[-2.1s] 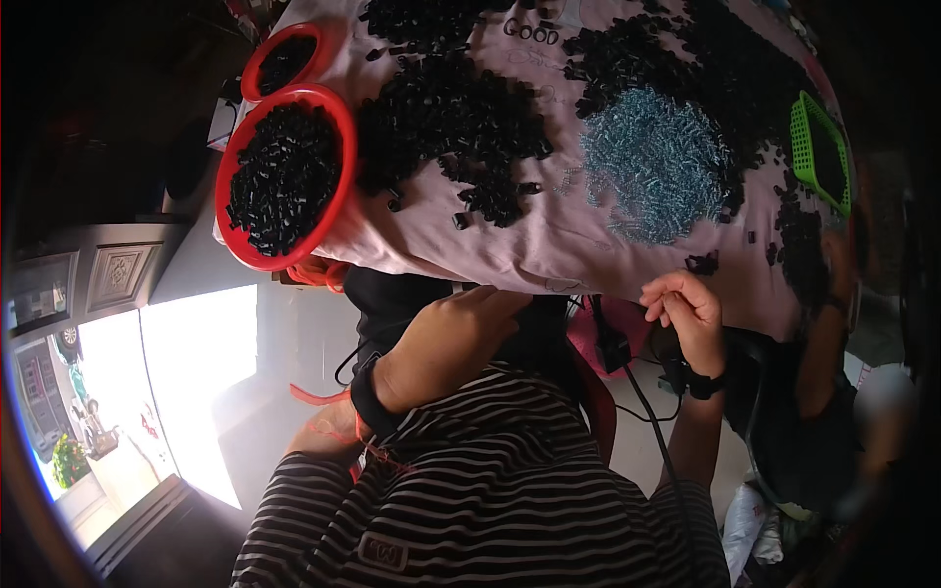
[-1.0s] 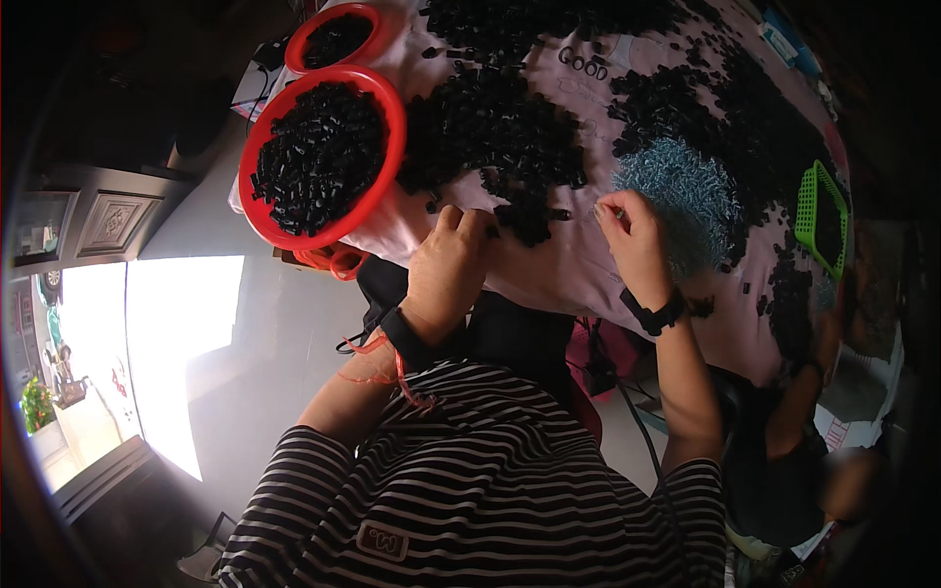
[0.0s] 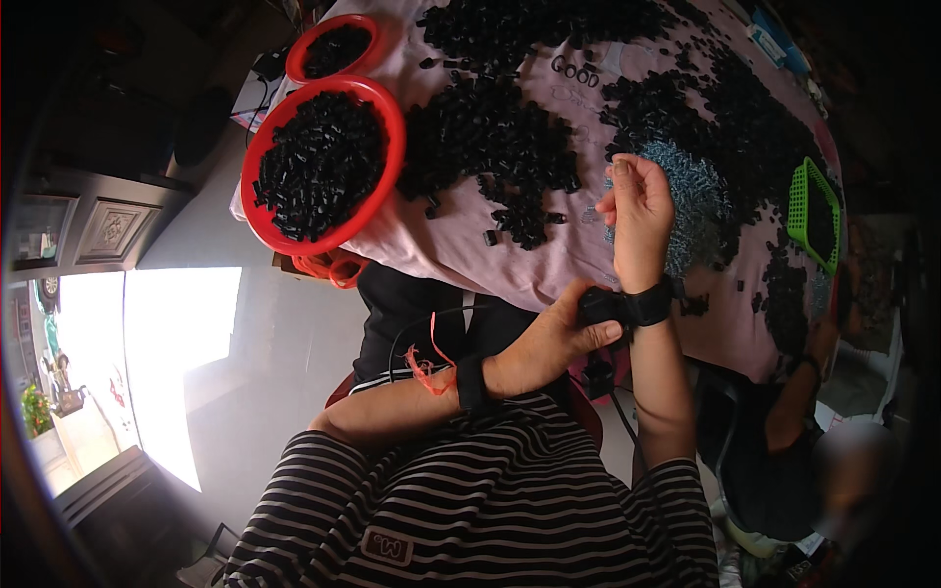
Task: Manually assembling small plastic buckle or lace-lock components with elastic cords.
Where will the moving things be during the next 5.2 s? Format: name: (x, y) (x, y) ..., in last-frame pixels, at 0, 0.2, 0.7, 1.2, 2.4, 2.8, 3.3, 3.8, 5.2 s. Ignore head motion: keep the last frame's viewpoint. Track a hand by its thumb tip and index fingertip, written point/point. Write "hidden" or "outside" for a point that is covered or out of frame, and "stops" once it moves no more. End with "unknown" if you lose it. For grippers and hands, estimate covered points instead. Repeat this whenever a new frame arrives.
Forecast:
black plastic cord-lock housing: (491, 237) (491, 237) (491, 237) (489, 237) (528, 274) (532, 265) (542, 275) stops
left hand: (621, 328)/(613, 298) (624, 335)/(609, 305) (606, 329)/(597, 297) (494, 245)/(474, 234) (533, 285)/(539, 267) (524, 264)/(540, 259) (527, 271)/(539, 262) (528, 278)/(537, 274) (532, 285)/(540, 277)
right hand: (616, 162)/(611, 160) (607, 164)/(614, 155) (607, 173)/(601, 176) (600, 210)/(589, 210) (559, 263)/(554, 247) (564, 266)/(559, 254) (557, 272)/(555, 260) (553, 280)/(550, 271) (569, 229)/(565, 213)

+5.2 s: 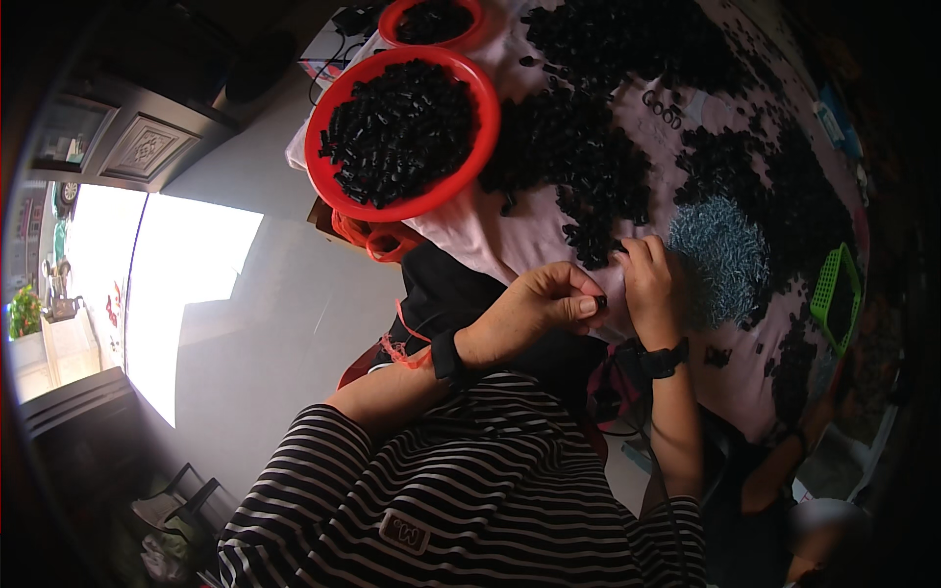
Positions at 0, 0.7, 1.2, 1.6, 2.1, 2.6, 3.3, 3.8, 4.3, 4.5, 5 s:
black plastic cord-lock housing: (600, 301) (600, 299) (603, 298) (608, 307) (606, 315) (596, 298) (580, 271) (536, 203) (595, 284) (593, 288) (598, 297)
black plastic cord-lock plunger: (619, 245) (609, 296) (609, 293) (612, 304) hidden hidden hidden hidden hidden hidden hidden
left hand: (591, 304)/(598, 298) (594, 299)/(597, 296) (594, 299)/(597, 299) (598, 303)/(603, 309) (602, 305)/(606, 314) (597, 317)/(595, 331) (572, 269)/(596, 280) (521, 192)/(549, 191) (593, 272)/(605, 272) (588, 272)/(601, 284) (596, 282)/(603, 268)
right hand: (626, 258)/(626, 242) (615, 300)/(616, 286) (602, 319)/(614, 284) (607, 326)/(616, 289) (599, 328)/(612, 298) (591, 332)/(598, 327) (639, 257)/(641, 242) (634, 272)/(635, 248) (585, 304)/(596, 271) stops

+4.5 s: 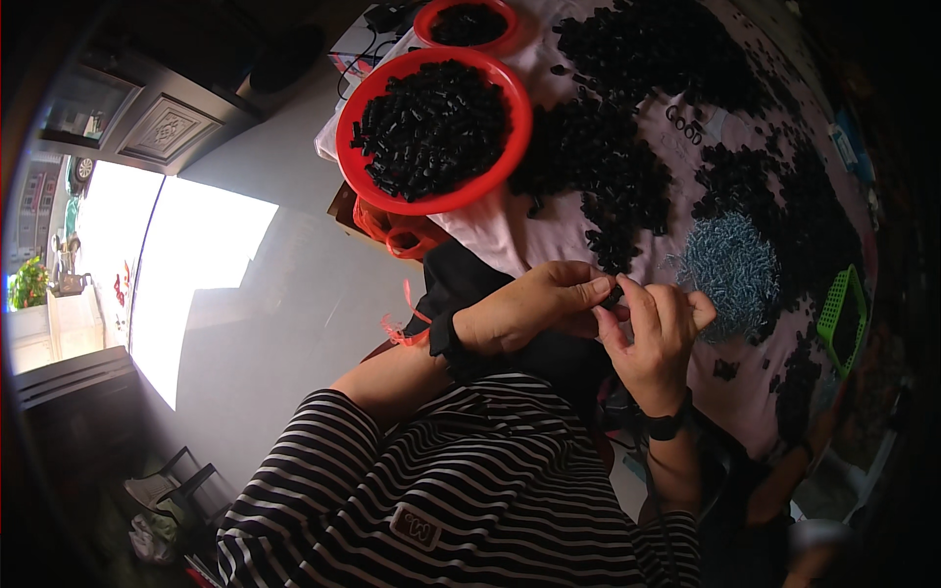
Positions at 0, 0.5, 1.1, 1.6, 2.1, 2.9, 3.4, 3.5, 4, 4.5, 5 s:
black plastic cord-lock housing: (613, 294) (618, 303) (629, 140) hidden hidden hidden hidden hidden hidden hidden hidden
black plastic cord-lock housing: (534, 210) (534, 210) (534, 210) hidden hidden hidden (589, 286) (596, 290) (612, 297) stops
left hand: (610, 277)/(621, 291) (618, 288)/(623, 276) (622, 136)/(629, 129) (657, 179)/(660, 149) (579, 199)/(591, 210) (539, 222)/(527, 210) (591, 296)/(591, 288) (596, 301)/(595, 292) (607, 305)/(615, 301) (612, 315)/(615, 298) (612, 314)/(613, 297)
right hand: (607, 309)/(620, 280) (606, 307)/(623, 280) (573, 328)/(573, 289) (567, 321)/(564, 308) (674, 271)/(676, 261) (667, 273)/(667, 261) (669, 277)/(665, 265) (669, 279)/(664, 268) (641, 297)/(645, 279) (623, 305)/(624, 287) (624, 305)/(621, 283)

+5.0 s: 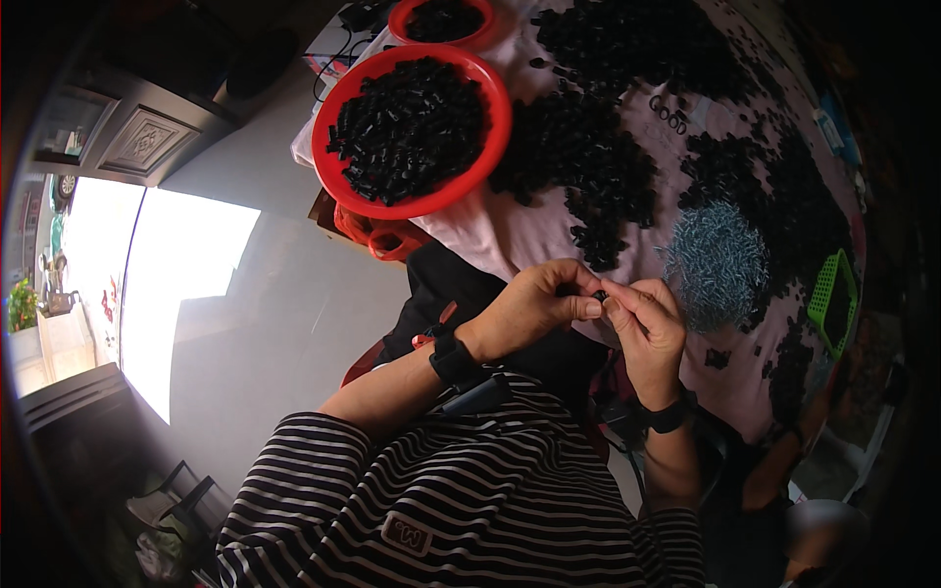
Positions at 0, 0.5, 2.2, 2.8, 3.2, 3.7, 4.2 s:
right hand: (611, 301)/(607, 280) (608, 302)/(601, 280) (610, 302)/(610, 289) (614, 298)/(610, 286) (613, 300)/(613, 290) (630, 252)/(630, 239) (622, 275)/(627, 252)

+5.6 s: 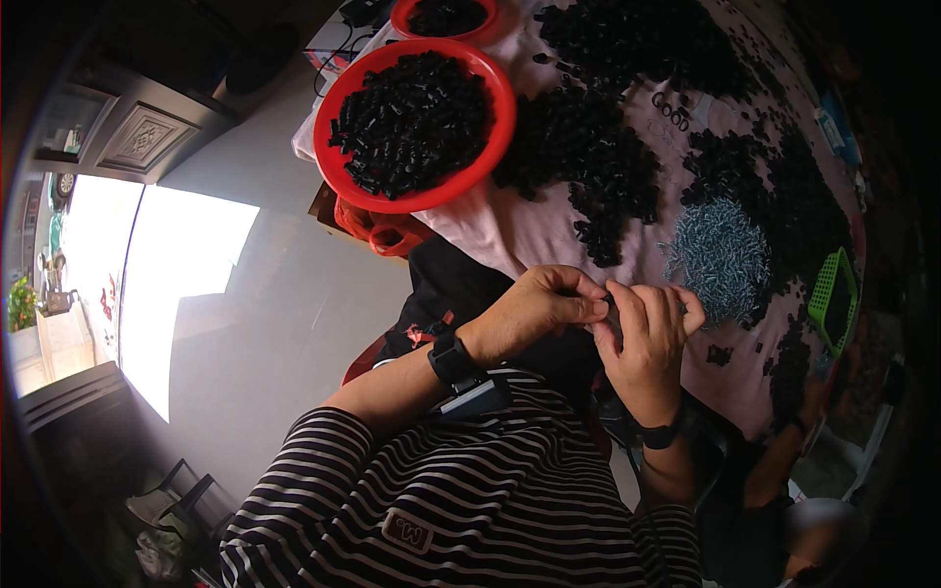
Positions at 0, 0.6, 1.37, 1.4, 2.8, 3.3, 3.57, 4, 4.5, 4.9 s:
left hand: (604, 307)/(602, 305) (599, 312)/(595, 323) (597, 303)/(597, 306) (596, 304)/(596, 306) (438, 120)/(418, 72) (518, 203)/(529, 194) (518, 212)/(524, 194) (549, 195)/(555, 178) (578, 229)/(588, 208) (592, 279)/(603, 265)
right hand: (603, 323)/(613, 285) (595, 326)/(610, 312) (668, 258)/(671, 251) (666, 259)/(668, 253) (658, 266)/(662, 263) (653, 275)/(658, 271) (649, 277)/(654, 271) (642, 275)/(648, 262) (638, 273)/(644, 263) (648, 282)/(650, 276)

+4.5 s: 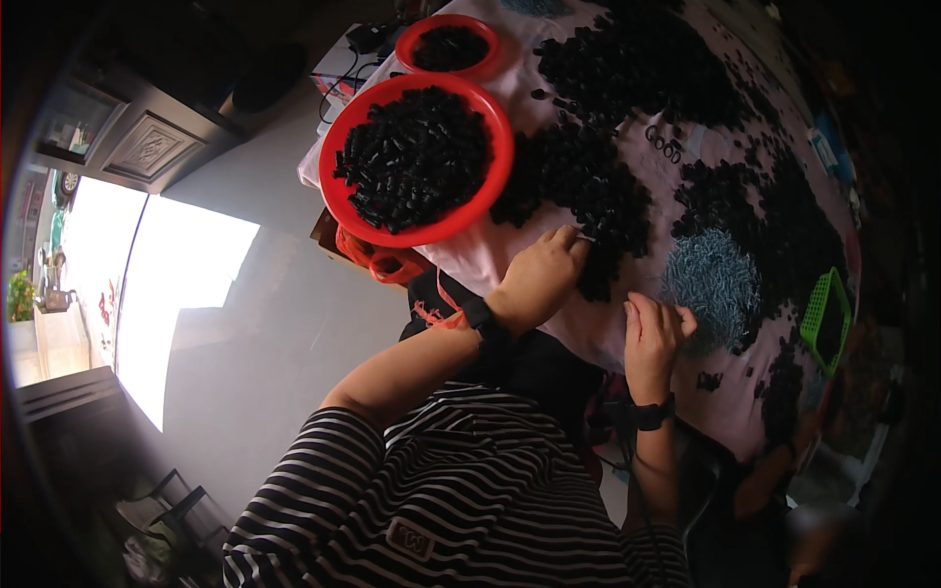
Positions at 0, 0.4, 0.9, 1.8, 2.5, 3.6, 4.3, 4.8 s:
black plastic cord-lock housing: hidden (587, 308) (601, 332) (602, 335) (599, 339) (596, 352) (597, 336) (594, 337)
small metal spring: hidden (634, 309) (612, 331) (607, 331) (604, 336) hidden hidden hidden
left hand: (571, 263)/(581, 242) (583, 312)/(594, 298) (588, 328)/(603, 322) (594, 338)/(599, 327) (593, 343)/(597, 333) (587, 355)/(597, 348) (590, 343)/(596, 336) (590, 344)/(592, 337)
right hand: (628, 305)/(634, 295) (637, 314)/(640, 308) (619, 342)/(624, 330) (609, 339)/(610, 322) (609, 345)/(607, 323) (608, 298)/(613, 291) (612, 330)/(613, 316) (604, 342)/(604, 321)

